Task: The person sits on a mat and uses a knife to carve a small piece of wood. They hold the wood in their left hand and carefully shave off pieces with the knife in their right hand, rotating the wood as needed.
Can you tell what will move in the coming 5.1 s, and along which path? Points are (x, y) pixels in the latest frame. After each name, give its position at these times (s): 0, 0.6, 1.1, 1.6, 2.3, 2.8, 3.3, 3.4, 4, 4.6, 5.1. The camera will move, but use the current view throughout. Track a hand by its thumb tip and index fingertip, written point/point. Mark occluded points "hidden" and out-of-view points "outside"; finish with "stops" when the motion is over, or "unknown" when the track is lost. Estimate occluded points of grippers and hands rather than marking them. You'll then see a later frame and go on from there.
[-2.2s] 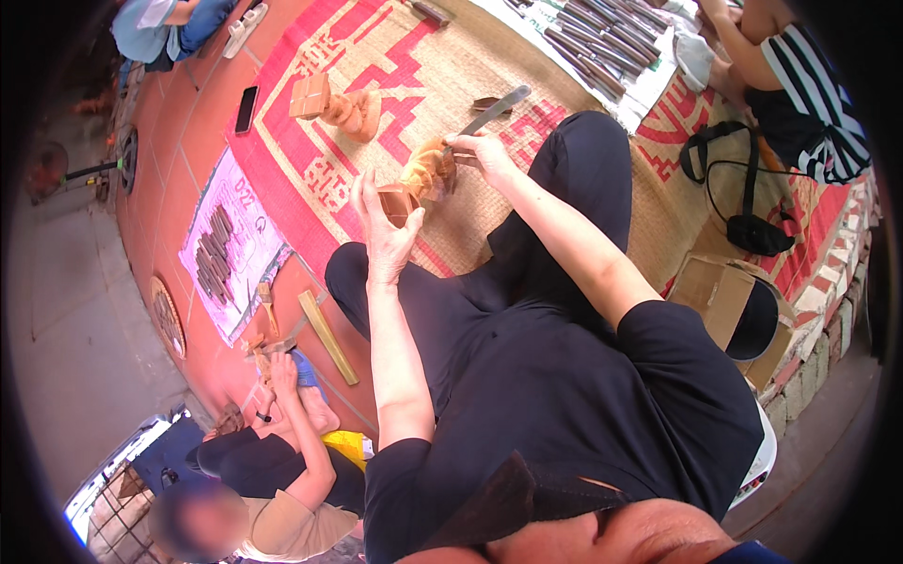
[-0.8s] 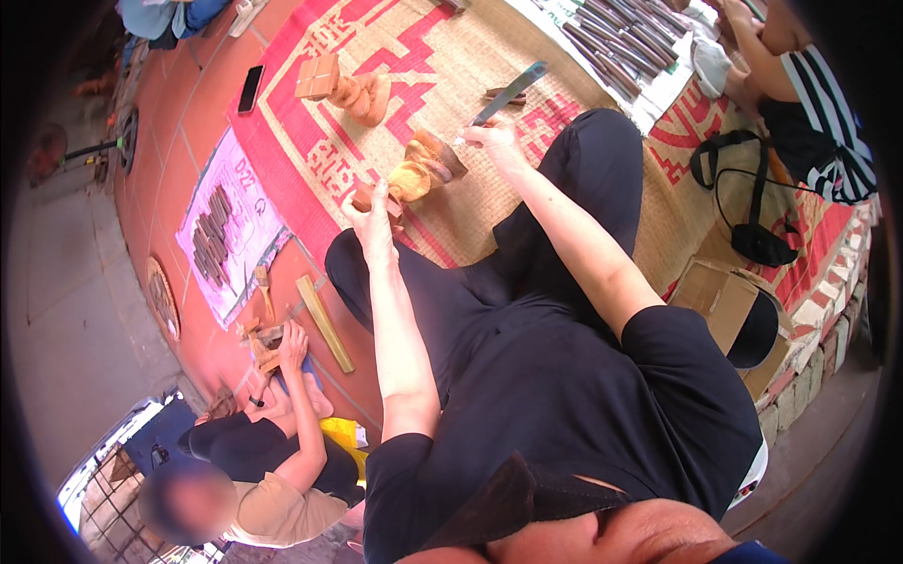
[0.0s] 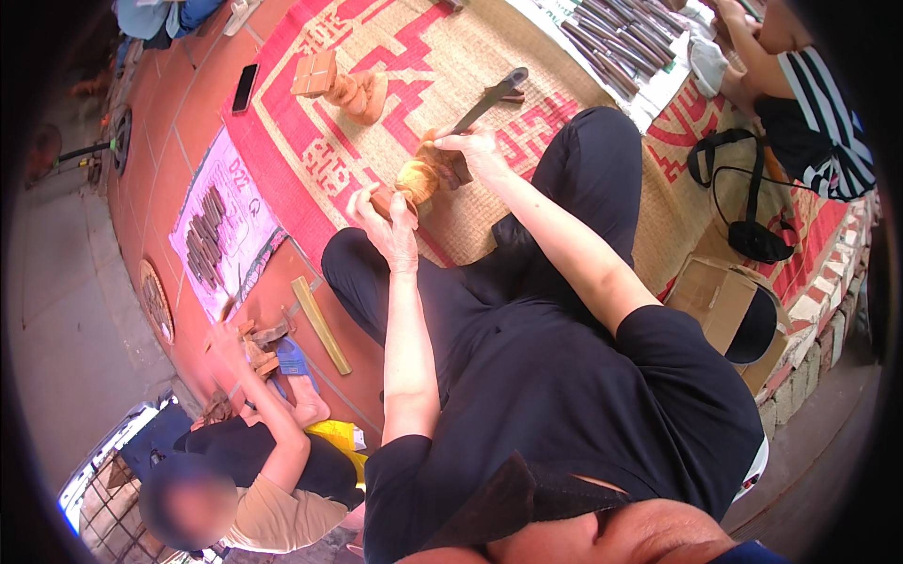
long flat steel carving knife: (484, 104) (465, 123) (466, 115) (466, 115) (467, 113) (470, 114) (468, 112) (472, 110) (473, 113) (475, 112) (488, 109)
left hand: (398, 196)/(375, 188) (399, 198)/(381, 191) (403, 194)/(383, 187) (404, 193)/(383, 186) (404, 192)/(384, 184) (406, 189)/(381, 181) (403, 182)/(381, 175) (403, 181)/(381, 174) (402, 177)/(382, 169) (402, 179)/(381, 171) (414, 166)/(390, 160)
right hand: (439, 143)/(439, 135) (420, 164)/(425, 133) (422, 157)/(423, 137) (422, 157)/(423, 135) (423, 157)/(423, 141) (425, 153)/(424, 136) (429, 151)/(427, 134) (432, 149)/(431, 133) (431, 146)/(431, 127) (431, 150)/(433, 137) (444, 132)/(442, 116)

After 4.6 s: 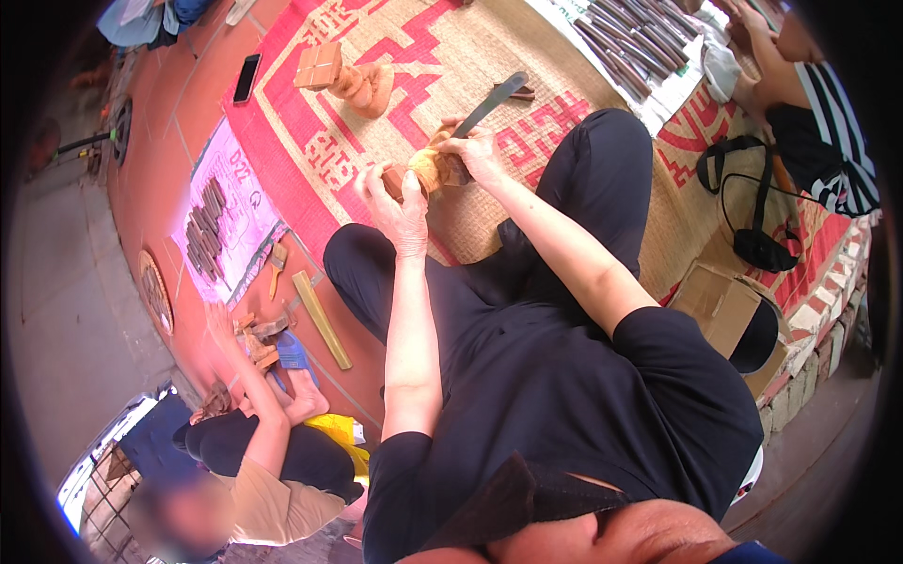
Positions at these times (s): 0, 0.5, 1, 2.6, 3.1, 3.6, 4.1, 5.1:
long flat steel carving knife: (485, 107) (500, 105) (496, 95) (499, 92) (506, 89) (508, 99) (513, 111) (494, 114)
left hand: (409, 175)/(388, 166) (422, 163)/(397, 156) (429, 163)/(400, 157) (433, 159)/(403, 155) (435, 166)/(403, 162) (430, 160)/(404, 155) (429, 166)/(400, 160) (404, 183)/(388, 175)
right hand: (439, 145)/(441, 131) (453, 127)/(451, 110) (456, 121)/(452, 105) (452, 116)/(450, 106) (461, 120)/(458, 110) (462, 123)/(463, 111) (453, 131)/(457, 118) (441, 144)/(446, 122)

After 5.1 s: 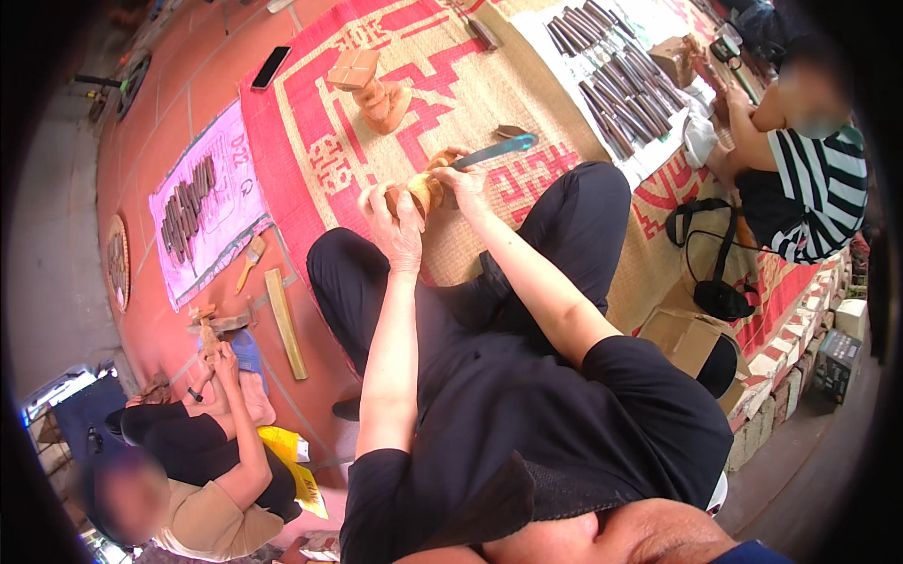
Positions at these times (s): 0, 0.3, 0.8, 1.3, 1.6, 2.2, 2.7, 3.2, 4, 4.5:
left hand: (403, 195)/(387, 187) (398, 198)/(385, 190) (406, 185)/(390, 178) (404, 186)/(389, 179) (408, 179)/(390, 173) (415, 164)/(396, 161) stops

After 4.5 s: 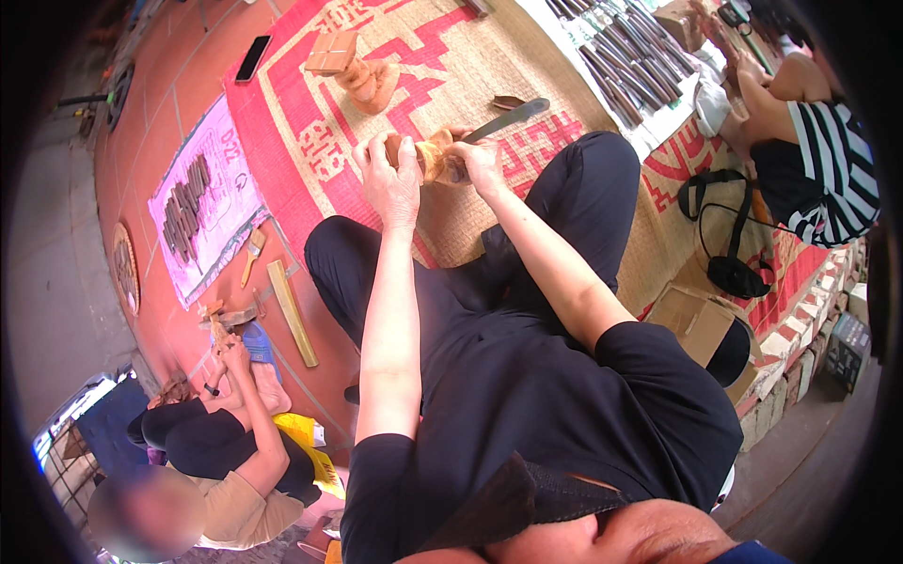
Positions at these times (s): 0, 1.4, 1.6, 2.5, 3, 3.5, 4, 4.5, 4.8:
long flat steel carving knife: (502, 121) (494, 125) (504, 122) (495, 126) (511, 117) (519, 115) (504, 114) (488, 70) (490, 74)
small dark brown scrap: (506, 102) (506, 102) (506, 102) (506, 102) (506, 102) (506, 102) (506, 102) (506, 102) (579, 73)
right hand: (448, 148)/(450, 140) (445, 146)/(445, 143) (450, 142)/(450, 136) (447, 144)/(447, 143) (446, 142)/(449, 149) (451, 137)/(449, 140) (447, 142)/(445, 144) (469, 114)/(480, 111) (503, 103)/(508, 90)

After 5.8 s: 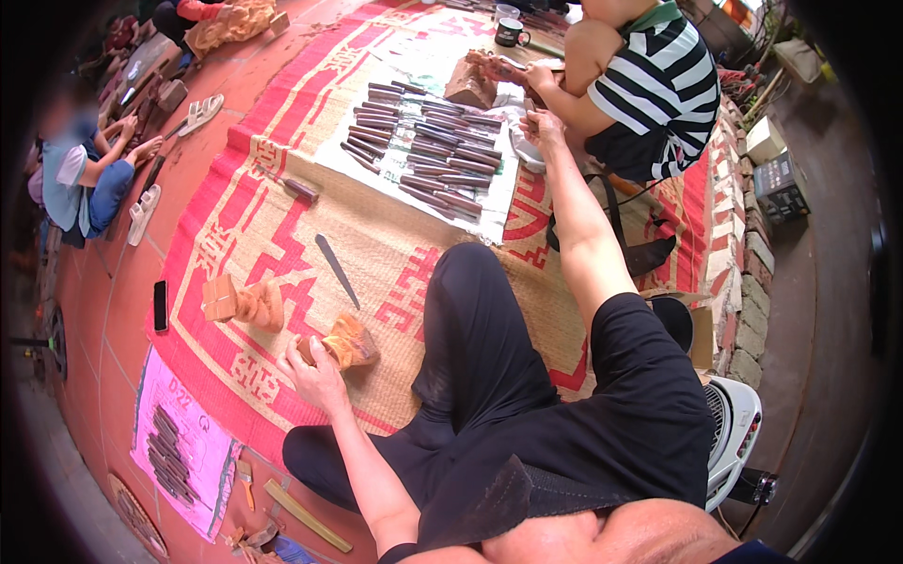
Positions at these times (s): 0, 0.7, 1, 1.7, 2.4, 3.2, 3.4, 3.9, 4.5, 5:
right hand: (528, 111)/(530, 109) (525, 118)/(531, 112) (526, 115)/(532, 113) (520, 128)/(523, 119) (523, 112)/(522, 114) (395, 222)/(389, 213) (354, 309)/(351, 303) (366, 356)/(350, 328) (355, 299)/(362, 283) (355, 278)/(356, 277)

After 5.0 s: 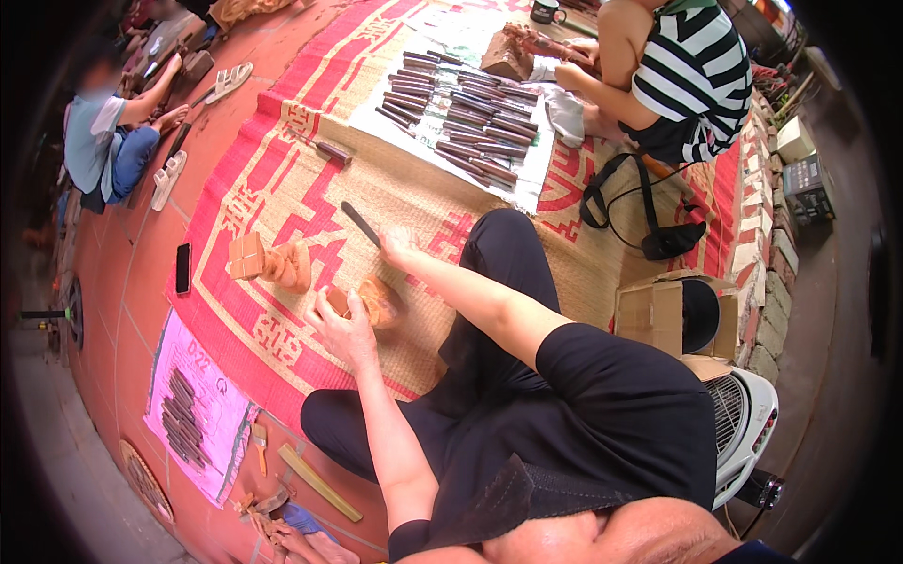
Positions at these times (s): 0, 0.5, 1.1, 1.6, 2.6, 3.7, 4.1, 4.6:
carved wooden figurine with dark base: (365, 303) (366, 302) (365, 303) (366, 303) (354, 319) (356, 312) stops
long flat steel carving knife: (368, 231) (370, 233) (366, 237) (369, 243) (402, 266) (401, 256) (398, 256) (404, 247)
left hand: (349, 293)/(324, 291) (351, 292)/(324, 289) (351, 293)/(325, 290) (352, 291)/(326, 288) (325, 315)/(310, 311) (335, 303)/(315, 304) stops
right hand: (382, 245)/(383, 244) (393, 237)/(390, 230) (385, 234)/(383, 231) (378, 247)/(381, 247) (383, 295)/(381, 291) (382, 279)/(388, 276) (380, 280)/(385, 277) (381, 267)/(385, 266)

